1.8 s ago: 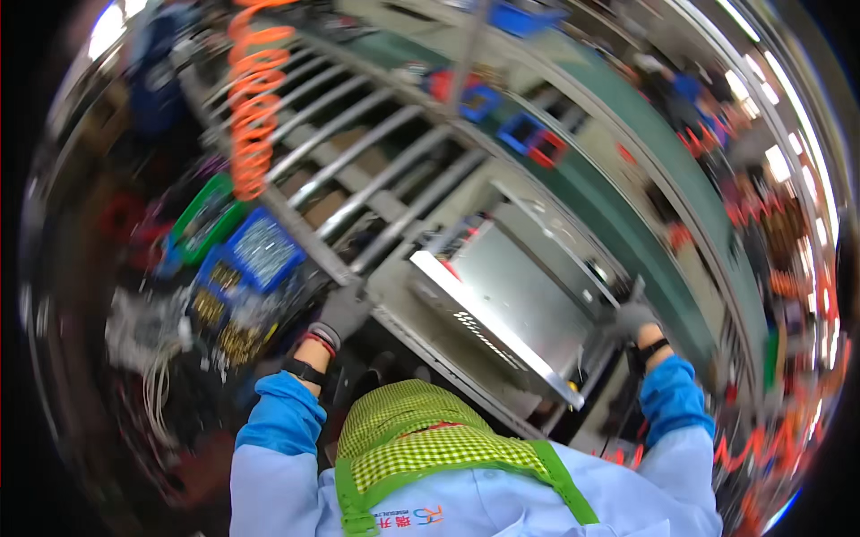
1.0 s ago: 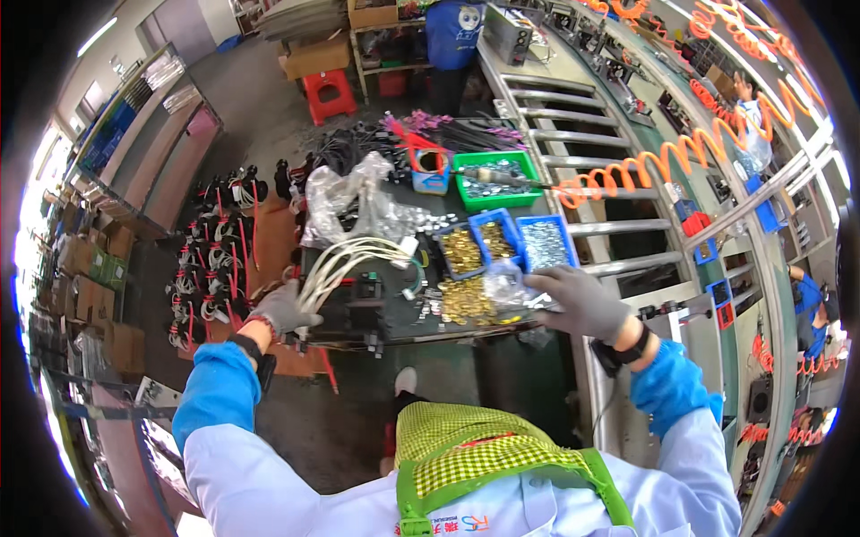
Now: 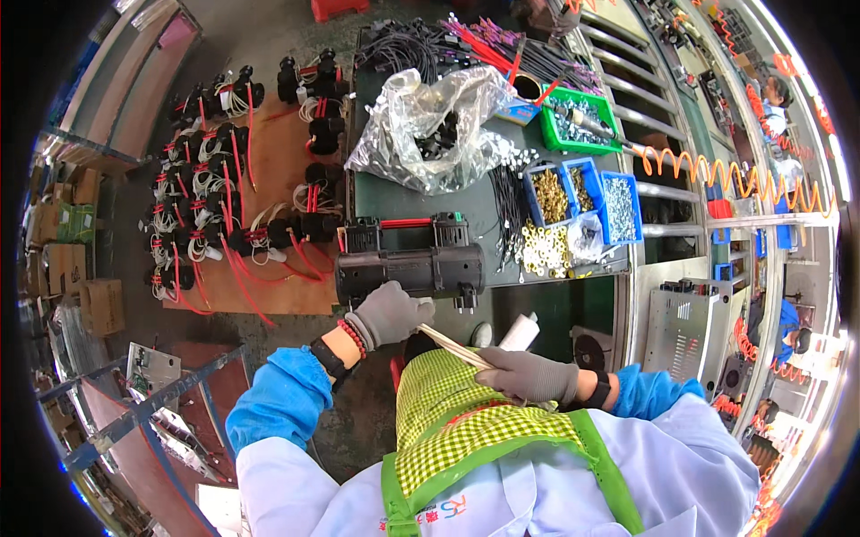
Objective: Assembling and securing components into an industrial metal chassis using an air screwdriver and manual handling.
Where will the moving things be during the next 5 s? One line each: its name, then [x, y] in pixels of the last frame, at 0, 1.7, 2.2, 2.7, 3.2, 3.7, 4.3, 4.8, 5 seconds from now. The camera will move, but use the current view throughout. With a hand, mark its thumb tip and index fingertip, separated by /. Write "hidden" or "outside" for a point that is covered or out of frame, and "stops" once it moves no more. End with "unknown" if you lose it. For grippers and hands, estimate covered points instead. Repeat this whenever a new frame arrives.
black compressor pump with red tubes: [410, 266] [561, 395] [694, 436] [701, 443] [726, 412] [725, 386] [700, 395] [685, 406] [686, 404]
white cable bundle: [460, 349] hidden [650, 473] [672, 470] [713, 429] [722, 402] [693, 409] [669, 420] [666, 422]
left hand: [419, 320]/[418, 314] [494, 90]/[514, 96] [724, 328]/[710, 325] [743, 373]/[723, 382] [760, 344]/[740, 364] [748, 343]/[743, 358] [724, 344]/[711, 362] [702, 358]/[690, 375] [698, 357]/[687, 374]
right hand: [478, 378]/[486, 379] [641, 368]/[591, 339] [710, 453]/[700, 416] [695, 466]/[690, 438] [713, 444]/[709, 423] [728, 412]/[720, 405] [704, 415]/[699, 411] [690, 417]/[672, 423] [690, 415]/[673, 417]

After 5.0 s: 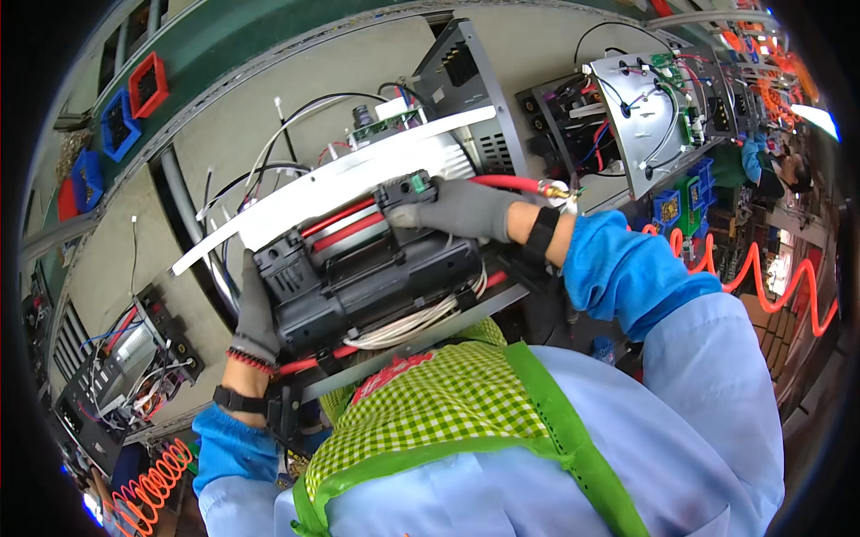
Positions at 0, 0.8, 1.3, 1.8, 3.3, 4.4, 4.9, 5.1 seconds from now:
black compressor pump with red tubes: [365, 271] [361, 275] [367, 277] [360, 282] [332, 286] [324, 252] [321, 245] [325, 242]
white cable bundle: [414, 324] [402, 325] [404, 326] [402, 329] [511, 282] stops
left hand: [253, 246]/[299, 239] [243, 254]/[283, 249] [251, 257]/[284, 251] [252, 260]/[284, 253] [248, 256]/[277, 249] [250, 453]/[244, 451] [241, 431]/[238, 430] [228, 444]/[226, 445]
right hand: [397, 222]/[412, 211] [394, 229]/[427, 211] [400, 230]/[426, 217] [405, 246]/[435, 222] [298, 277]/[324, 216] [296, 245]/[318, 201] [299, 241]/[318, 199] [302, 239]/[321, 196]

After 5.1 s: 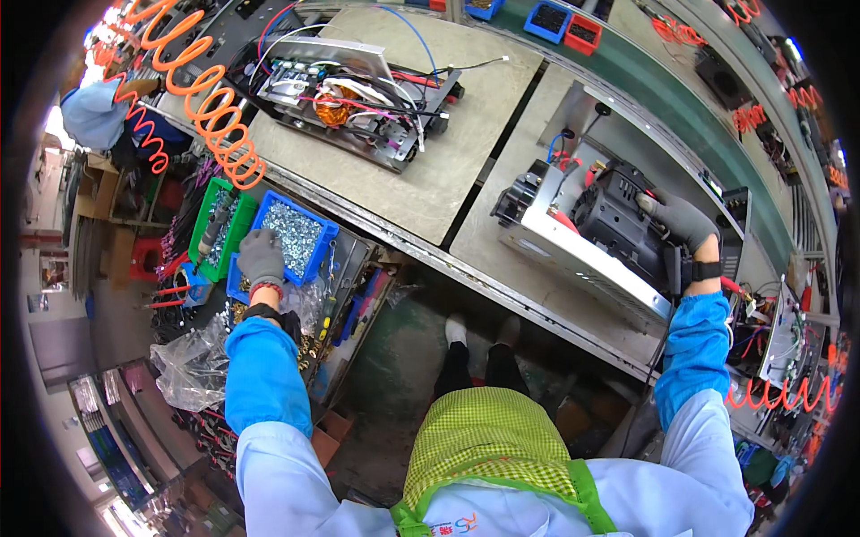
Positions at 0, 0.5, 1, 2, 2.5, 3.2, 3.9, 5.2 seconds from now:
black compressor pump with red tubes: [622, 222] [607, 222] stops
small silver screw: hidden [549, 286] [558, 268] hidden hidden hidden hidden hidden
left hand: [274, 240]/[269, 238] [545, 291]/[548, 283] [559, 275]/[556, 267] [566, 271]/[561, 271] [560, 267]/[568, 279] [567, 266]/[572, 269] [563, 266]/[573, 282] [550, 274]/[530, 254]

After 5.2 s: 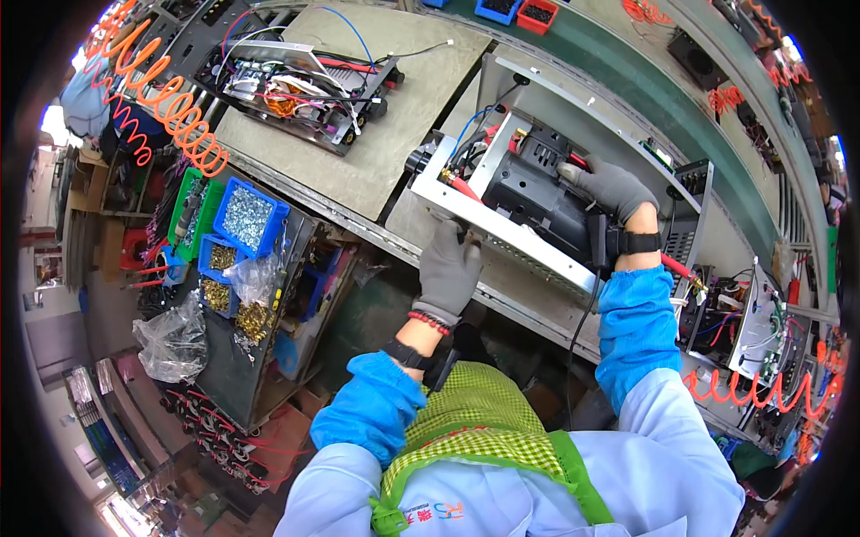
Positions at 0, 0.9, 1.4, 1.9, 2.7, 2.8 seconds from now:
black compressor pump with red tubes: [540, 195] hidden hidden hidden [570, 193] [570, 193]
air screwdriver with orange coiled hose: [191, 209] [191, 209] [192, 219] [206, 195] [445, 344] [475, 366]
left hand: [476, 246]/[456, 226] [278, 226]/[282, 218] [261, 227]/[265, 224] [261, 222]/[268, 214] [381, 231]/[395, 240] [422, 252]/[436, 258]
right hand: [561, 170]/[585, 168] [262, 181]/[266, 143] [205, 217]/[192, 209] [202, 211]/[217, 193] [434, 403]/[456, 359] [459, 419]/[482, 379]

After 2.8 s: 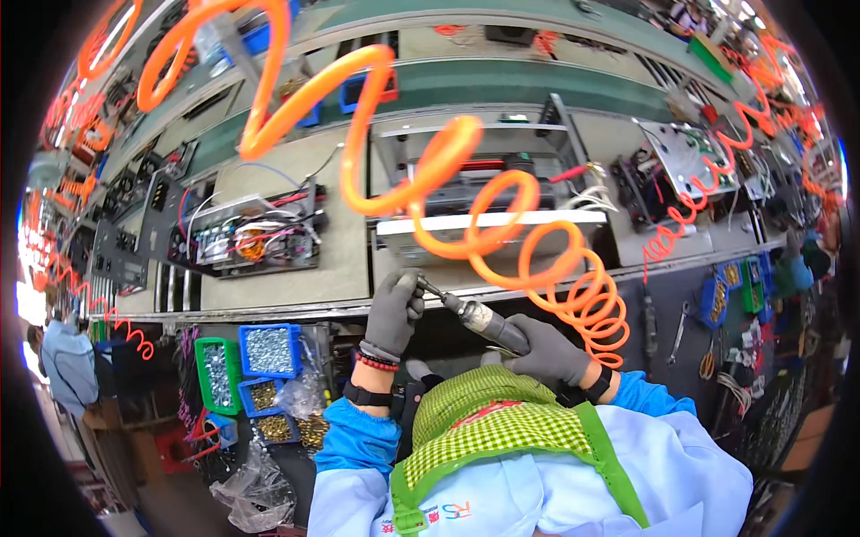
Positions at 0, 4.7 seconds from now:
air screwdriver with orange coiled hose: [492, 325] [555, 317]
left hand: [407, 273]/[418, 274] [528, 257]/[543, 266]
right hand: [510, 369]/[505, 334] [558, 355]/[563, 353]

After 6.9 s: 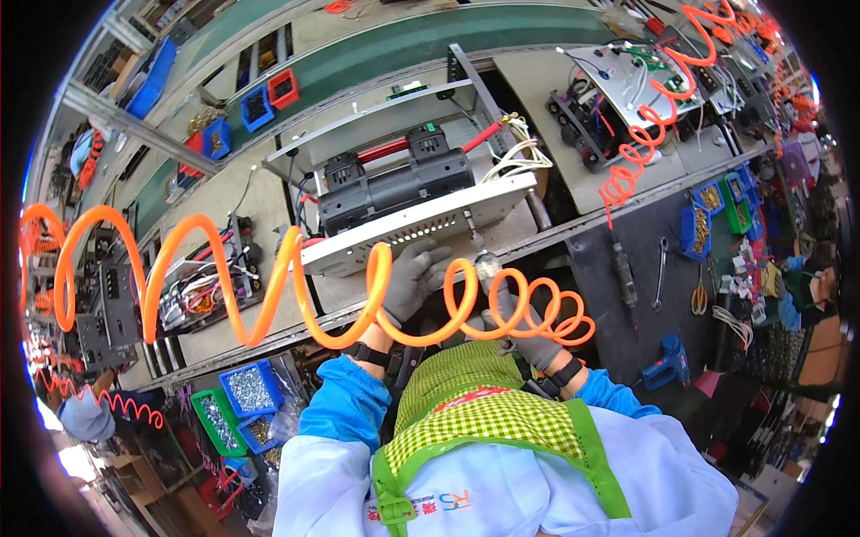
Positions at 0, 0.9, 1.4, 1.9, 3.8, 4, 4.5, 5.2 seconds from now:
air screwdriver with orange coiled hose: [492, 275] [439, 318] [419, 328] [403, 330] [396, 311] [406, 322] [391, 313] [386, 307]
left hand: [426, 255]/[436, 245] [383, 261]/[392, 267] [364, 266]/[372, 272] [365, 262]/[376, 266] [347, 258]/[352, 220] [346, 265]/[348, 221] [352, 263]/[352, 221] [355, 261]/[356, 217]
right hand: [487, 330]/[493, 327] [442, 356]/[450, 355] [418, 365]/[427, 365] [413, 360]/[422, 363] [396, 349]/[402, 355] [405, 362]/[412, 368] [385, 351]/[393, 358] [379, 353]/[383, 352]

